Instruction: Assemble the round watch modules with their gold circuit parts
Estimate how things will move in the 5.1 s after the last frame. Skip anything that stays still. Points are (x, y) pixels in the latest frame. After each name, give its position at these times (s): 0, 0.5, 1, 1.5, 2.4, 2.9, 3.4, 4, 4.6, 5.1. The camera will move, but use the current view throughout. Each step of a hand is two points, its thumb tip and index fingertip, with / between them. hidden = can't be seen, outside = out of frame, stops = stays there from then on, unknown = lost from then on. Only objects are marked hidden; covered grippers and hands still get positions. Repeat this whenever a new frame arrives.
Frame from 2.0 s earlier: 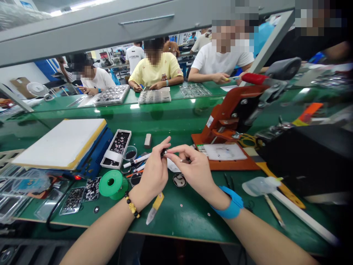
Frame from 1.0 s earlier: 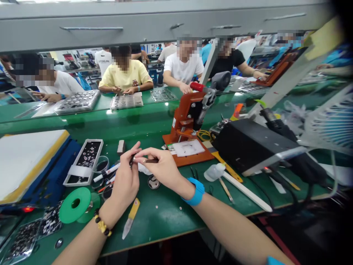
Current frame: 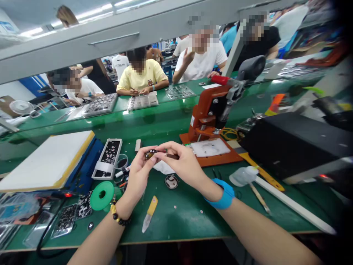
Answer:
round watch module with gold circuit: (151, 155) (154, 156) (156, 158) (156, 158) (157, 159) (155, 159) (154, 162) (153, 163) (152, 162) (149, 162)
black tweezers: (170, 155) (174, 151) (172, 149) (172, 148) (170, 148) (169, 149) (167, 151) stops
left hand: (157, 156)/(156, 149) (156, 156)/(153, 146) (160, 157)/(155, 148) (161, 157)/(156, 148) (163, 158)/(157, 150) (157, 158)/(159, 150) (153, 152)/(159, 151) (152, 153)/(153, 151) (152, 158)/(152, 150) (151, 165)/(150, 149)
right hand: (156, 154)/(155, 151) (157, 149)/(154, 151) (156, 150)/(156, 153) (156, 152)/(157, 153) (157, 153)/(156, 155) (157, 153)/(158, 161) (154, 155)/(159, 163) (153, 156)/(157, 163) (153, 158)/(151, 160) (152, 160)/(150, 161)

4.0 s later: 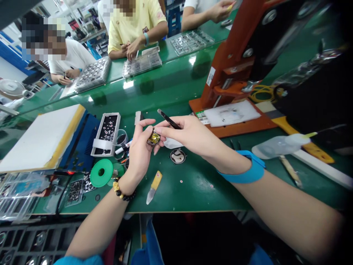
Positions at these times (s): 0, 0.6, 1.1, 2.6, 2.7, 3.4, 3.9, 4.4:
left hand: (152, 126)/(154, 123) (151, 133)/(151, 122) (151, 141)/(148, 121) (153, 143)/(150, 122) (153, 144)/(151, 122) (150, 126)/(156, 121) (152, 127)/(156, 120) (153, 129)/(154, 120)
right hand: (152, 129)/(158, 138) (152, 132)/(151, 134) (150, 135)/(149, 136) (151, 137)/(154, 137) (150, 137)/(154, 137) (154, 123)/(166, 142) (152, 124)/(167, 141) (150, 124)/(168, 142)

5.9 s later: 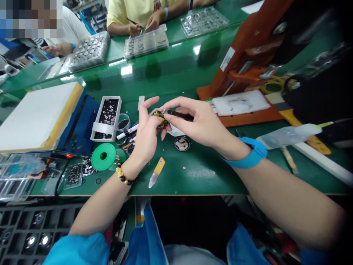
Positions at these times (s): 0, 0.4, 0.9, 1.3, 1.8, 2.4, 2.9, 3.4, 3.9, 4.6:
round watch module with gold circuit: (161, 119) (159, 115) (158, 112) (157, 115) (156, 117) (155, 116) (159, 114) (162, 115) (159, 115) (158, 116)
black tweezers: (180, 115) (188, 102) (191, 98) (189, 104) (186, 107) (183, 106) (186, 96) (187, 97) (186, 96) (182, 101)
left hand: (163, 116)/(158, 101) (165, 113)/(158, 97) (166, 112)/(156, 95) (164, 117)/(157, 96) (160, 119)/(160, 98) (161, 119)/(159, 100) (164, 108)/(158, 101) stops
right hand: (164, 116)/(159, 113) (170, 110)/(161, 111) (168, 107)/(162, 108) (165, 113)/(160, 111) (163, 115)/(156, 113) (163, 115)/(157, 118) (169, 101)/(164, 104) (167, 102)/(164, 105) (167, 103)/(165, 104) (167, 102)/(162, 105)

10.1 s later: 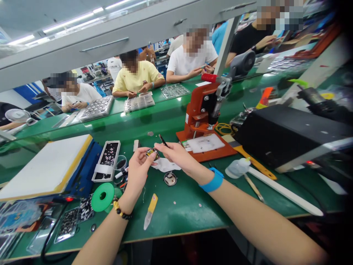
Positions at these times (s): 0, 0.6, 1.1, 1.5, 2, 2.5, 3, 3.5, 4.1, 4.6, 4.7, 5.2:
black tweezers: (164, 142) (165, 146) (167, 145) (168, 149) (166, 150) (167, 151) (178, 135) (188, 137) (181, 137) (179, 138) stops
right hand: (154, 144)/(166, 154) (152, 150)/(156, 155) (154, 150)/(149, 149) (153, 153)/(148, 150) (152, 155)/(152, 153) (153, 157)/(154, 155) (165, 137)/(154, 142) (184, 124)/(167, 141) (163, 137)/(157, 142) (159, 140)/(156, 145) stops

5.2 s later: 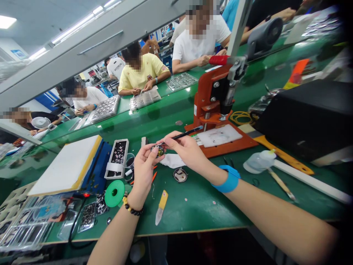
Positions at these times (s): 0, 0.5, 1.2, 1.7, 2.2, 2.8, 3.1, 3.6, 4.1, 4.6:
round watch module with gold circuit: (159, 150) (159, 150) (157, 150) (160, 154) (162, 157) (152, 149) (153, 149) (161, 148) (157, 150) (161, 153)
black tweezers: (182, 135) (183, 135) (184, 136) (183, 130) (183, 126) (179, 155) (171, 157) (174, 169) stops

